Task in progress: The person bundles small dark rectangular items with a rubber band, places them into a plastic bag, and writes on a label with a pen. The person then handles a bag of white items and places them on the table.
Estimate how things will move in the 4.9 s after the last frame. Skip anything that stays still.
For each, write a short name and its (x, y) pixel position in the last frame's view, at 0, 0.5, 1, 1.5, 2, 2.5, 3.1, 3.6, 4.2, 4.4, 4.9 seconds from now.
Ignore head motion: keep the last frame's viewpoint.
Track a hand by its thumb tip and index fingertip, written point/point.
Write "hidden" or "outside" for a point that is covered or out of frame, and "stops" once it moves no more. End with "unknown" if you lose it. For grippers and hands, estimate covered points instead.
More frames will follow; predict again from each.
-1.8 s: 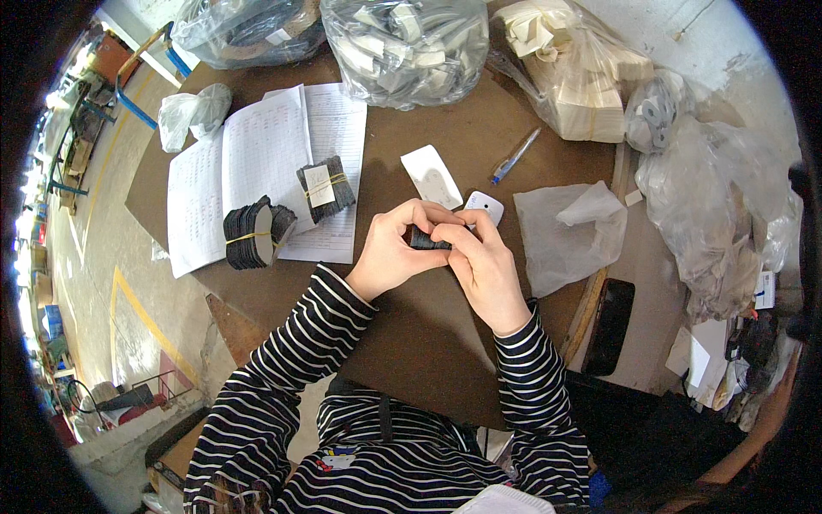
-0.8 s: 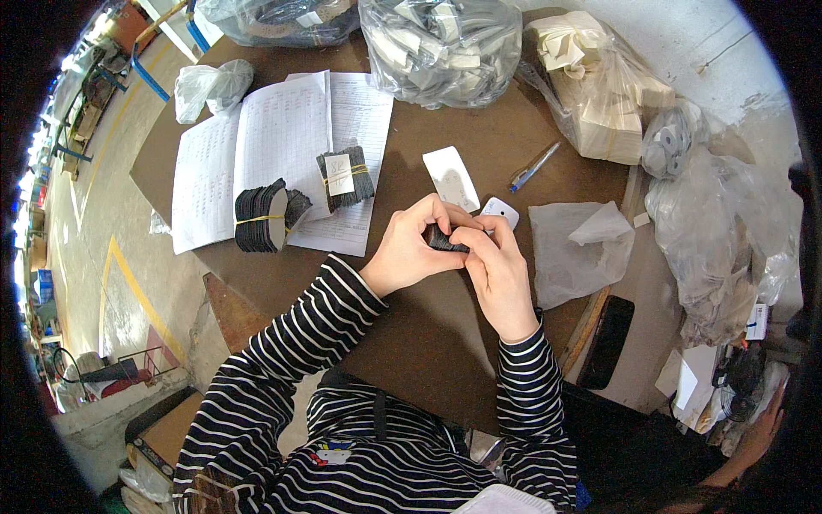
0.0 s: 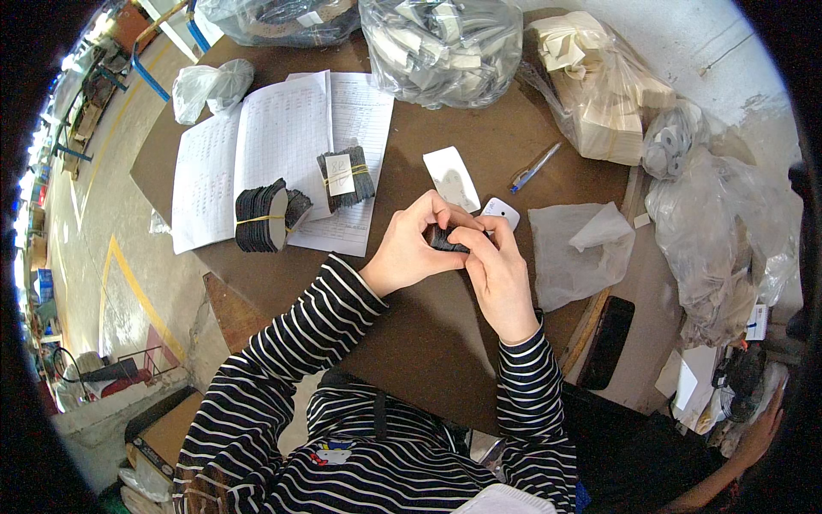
black rubber-banded bundle: (446, 239) (446, 239) (448, 239) (453, 239) (456, 239) (466, 231) (476, 240) (567, 352) (584, 385) (587, 345) (589, 384)
gray bundle with white label: (345, 177) (345, 177) (345, 177) (345, 177) (345, 177) (345, 177) (407, 184) (555, 354) (567, 426) (568, 373) (572, 429)
small translucent plastic bag: (581, 251) (581, 251) (581, 251) (581, 251) (581, 251) (581, 251) (581, 251) (581, 251) (592, 283) (589, 289) (574, 296)
left hand: (466, 254)/(439, 226) (465, 255)/(436, 225) (464, 254)/(433, 225) (463, 253)/(433, 224) (462, 251)/(434, 226) (447, 251)/(444, 202) (405, 201)/(392, 147) (543, 407)/(586, 354) (564, 295)/(573, 292) (561, 306)/(573, 303) (539, 326)/(571, 315)
right hand: (466, 255)/(454, 231) (462, 257)/(451, 228) (460, 258)/(451, 229) (460, 257)/(447, 226) (456, 258)/(441, 226) (446, 241)/(482, 206) (505, 230)/(466, 218) (561, 377)/(571, 318) (586, 435)/(593, 350) (590, 384)/(572, 335) (604, 430)/(578, 343)

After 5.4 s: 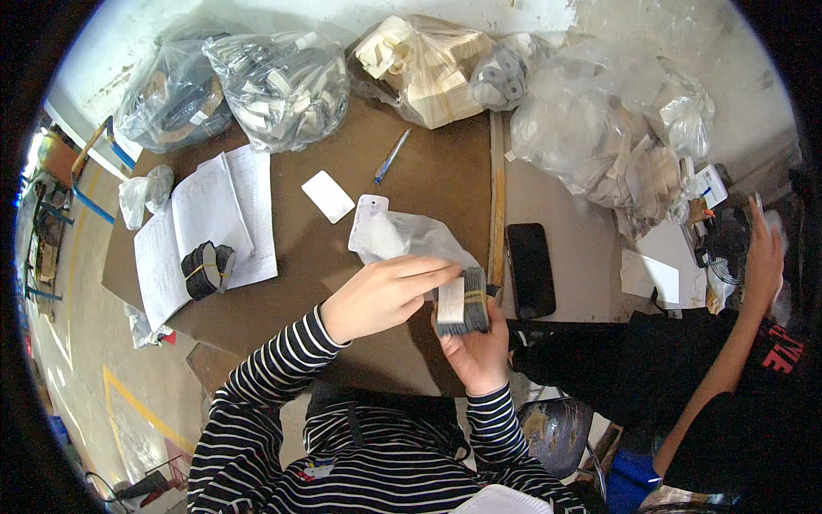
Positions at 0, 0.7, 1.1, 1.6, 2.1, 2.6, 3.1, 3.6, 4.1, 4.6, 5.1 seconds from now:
black rubber-banded bundle: (450, 321) (414, 302) (406, 301) (399, 293) (394, 287) (389, 282) (379, 275) hidden hidden hidden hidden
gray bundle with white label: (464, 301) (440, 306) (429, 290) (421, 277) (417, 273) (414, 269) (411, 267) hidden hidden hidden hidden
black bundle with smaller banded stack: (207, 270) (207, 270) (207, 270) (207, 270) (207, 270) (207, 270) (207, 270) (207, 270) (215, 263) (412, 278) (518, 302)
small translucent plastic bag: (414, 244) (402, 242) (391, 256) (372, 264) (348, 257) (346, 255) (412, 263) (377, 243) (372, 287) (328, 274) (328, 274)
left hand: (417, 294)/(457, 269) (407, 288)/(423, 267) (390, 313)/(396, 298) (408, 323)/(384, 315) (397, 317)/(380, 315) (396, 314)/(377, 314) (354, 254)/(342, 264) (333, 206)/(319, 169) (231, 274)/(187, 245) (420, 323)/(377, 205) (407, 461)/(442, 422)
right hand: (490, 297)/(462, 285) (450, 299)/(460, 274) (438, 307)/(448, 275) (444, 277)/(438, 261) (435, 266)/(433, 263) (431, 265)/(426, 269) (476, 237)/(468, 248) (532, 195)/(513, 203) (447, 220)/(445, 235) (403, 333)/(473, 204) (549, 294)/(512, 268)

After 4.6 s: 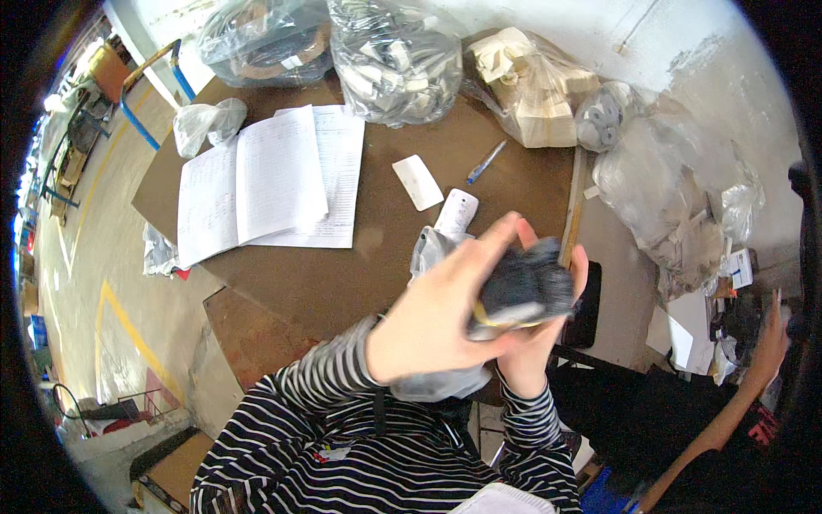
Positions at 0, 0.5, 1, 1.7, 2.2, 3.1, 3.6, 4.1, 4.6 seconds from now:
black bundle with smaller banded stack: (523, 289) (571, 330) (568, 378) (517, 425) (607, 394) (503, 274) (463, 274) hidden hidden
small translucent plastic bag: (434, 263) (434, 263) (443, 309) (440, 301) (513, 304) (482, 256) (481, 275) (477, 377) (476, 371)
white paper tag with hole: (456, 215) (456, 215) (456, 215) (456, 215) (456, 215) (456, 215) (456, 215) (451, 220) (542, 211)
left hand: (505, 331)/(510, 213) (456, 458)/(504, 426) (405, 386)/(418, 384) (418, 367)/(428, 359) (515, 311)/(558, 279) (479, 282)/(521, 210) (427, 293)/(486, 219) (420, 432)/(495, 350) (440, 397)/(503, 305)
right hand: (513, 338)/(579, 237) (598, 330)/(574, 298) (596, 375)/(571, 339) (557, 422)/(523, 369) (663, 374)/(614, 285) (480, 286)/(513, 232) (517, 339)/(514, 308) (447, 220)/(465, 178) (545, 239)/(544, 240)

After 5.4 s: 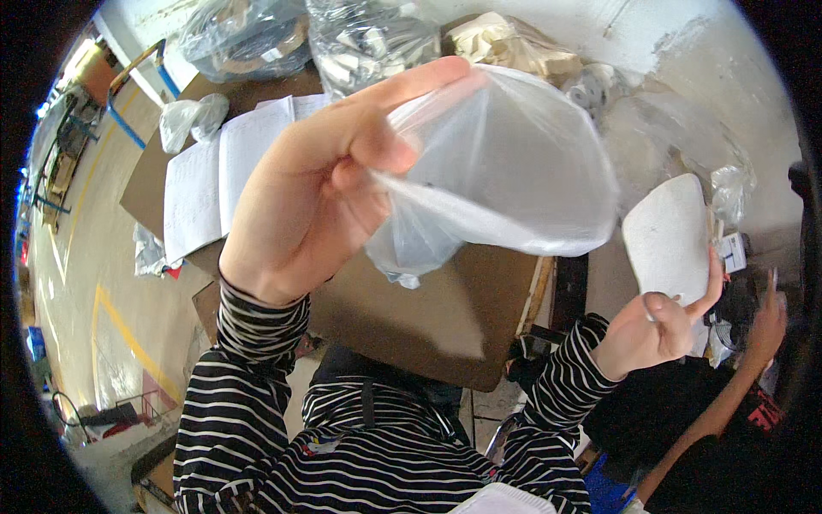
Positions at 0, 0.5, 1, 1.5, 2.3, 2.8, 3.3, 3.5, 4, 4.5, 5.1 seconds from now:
small translucent plastic bag: (475, 173) (352, 205) (347, 224) (349, 224) (344, 225) stops
white paper tag with hole: (670, 244) (435, 242) (435, 242) (427, 238) (434, 242) stops
blue ballpoint pen: (472, 150) (472, 150) (502, 182) (468, 235) (452, 282) (473, 241) (473, 249) (460, 239) (467, 234) (465, 240) (466, 231)
left hand: (375, 154)/(439, 82) (350, 213)/(368, 180) (427, 279)/(424, 253) (427, 278)/(425, 255) (425, 280)/(423, 254) (427, 279)/(425, 256) (424, 280)/(423, 255) (434, 286)/(427, 265) (434, 289)/(430, 290) (445, 301)/(435, 293) (434, 280)/(431, 265)
right hand: (636, 282)/(638, 291) (491, 231)/(470, 199) (470, 187)/(476, 193) (434, 217)/(434, 233) (440, 266)/(454, 280) (443, 223)/(445, 230) (438, 266)/(468, 265) (438, 238)/(454, 234) (456, 223)/(477, 226) (454, 226)/(466, 233) (442, 277)/(448, 276)

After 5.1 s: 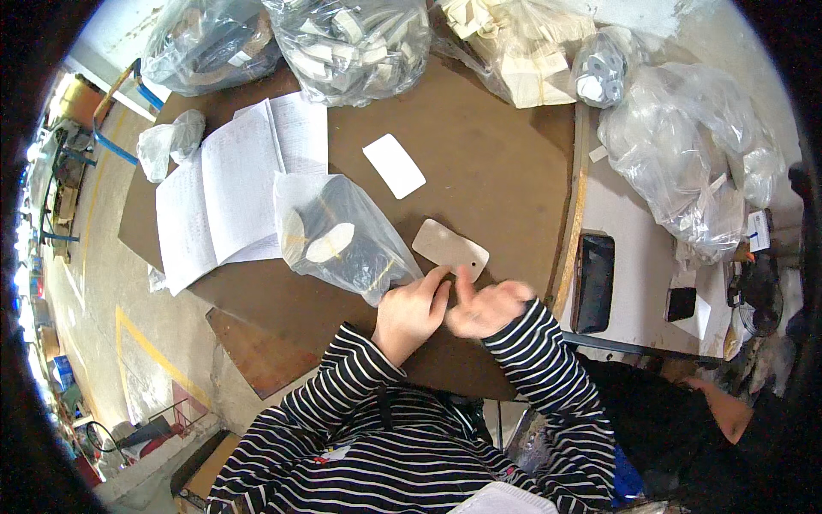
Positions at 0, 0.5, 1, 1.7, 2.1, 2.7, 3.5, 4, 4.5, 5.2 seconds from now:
small translucent plastic bag: (343, 236) (342, 237) (343, 236) (348, 238) (341, 255) (351, 255) (392, 282) (392, 285) (419, 308) (432, 367)
white paper tag with hole: (450, 249) (438, 246) (437, 245) (446, 253) (446, 253) (487, 297) (423, 378) (498, 368) (425, 293) hidden
blue ballpoint pen: (480, 254) (484, 248) (482, 257) (531, 228) (532, 243) (517, 262) stops
left hand: (448, 285)/(444, 269) (448, 285)/(447, 269) (448, 285)/(448, 269) (443, 318)/(442, 278) (388, 319)/(362, 264) (426, 341)/(406, 309) (418, 352)/(433, 341) (449, 348)/(469, 338) (502, 417)/(523, 405) (499, 448)/(480, 365)
right hand: (456, 286)/(462, 286) (449, 229)/(467, 246) (449, 229)/(472, 245) (506, 212)/(537, 204) (497, 249)/(554, 199) (509, 306)/(509, 292) (428, 365)/(421, 333) (506, 370)/(515, 346) (455, 353)/(452, 324) (493, 328)/(495, 294)

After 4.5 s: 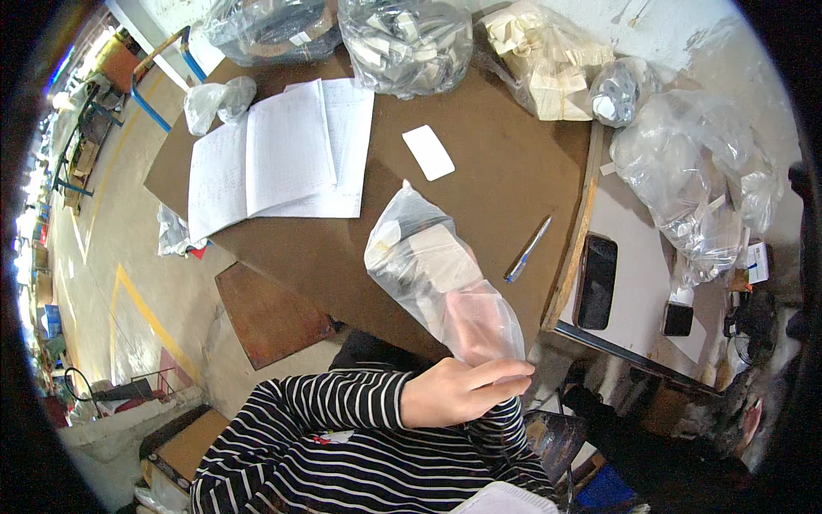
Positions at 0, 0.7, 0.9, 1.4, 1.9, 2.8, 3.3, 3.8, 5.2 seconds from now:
small translucent plastic bag: (437, 276) (456, 295) (414, 271) (419, 274) (451, 274) (451, 272) (456, 271) (460, 283) (457, 278)
left hand: (504, 390)/(527, 376) (522, 341)/(515, 222) (473, 323)/(491, 271) (440, 231)/(452, 230) (472, 252)/(477, 250) (458, 224)/(472, 235) (458, 247)/(456, 242) (472, 268)/(469, 261) (469, 258)/(476, 246)
right hand: (464, 327)/(464, 301) (508, 281)/(513, 246) (474, 250)/(470, 257) (506, 240)/(484, 213) (541, 193)/(531, 182) (469, 252)/(466, 224) (474, 255)/(479, 240) (482, 270)/(487, 254) (483, 257)/(490, 247)

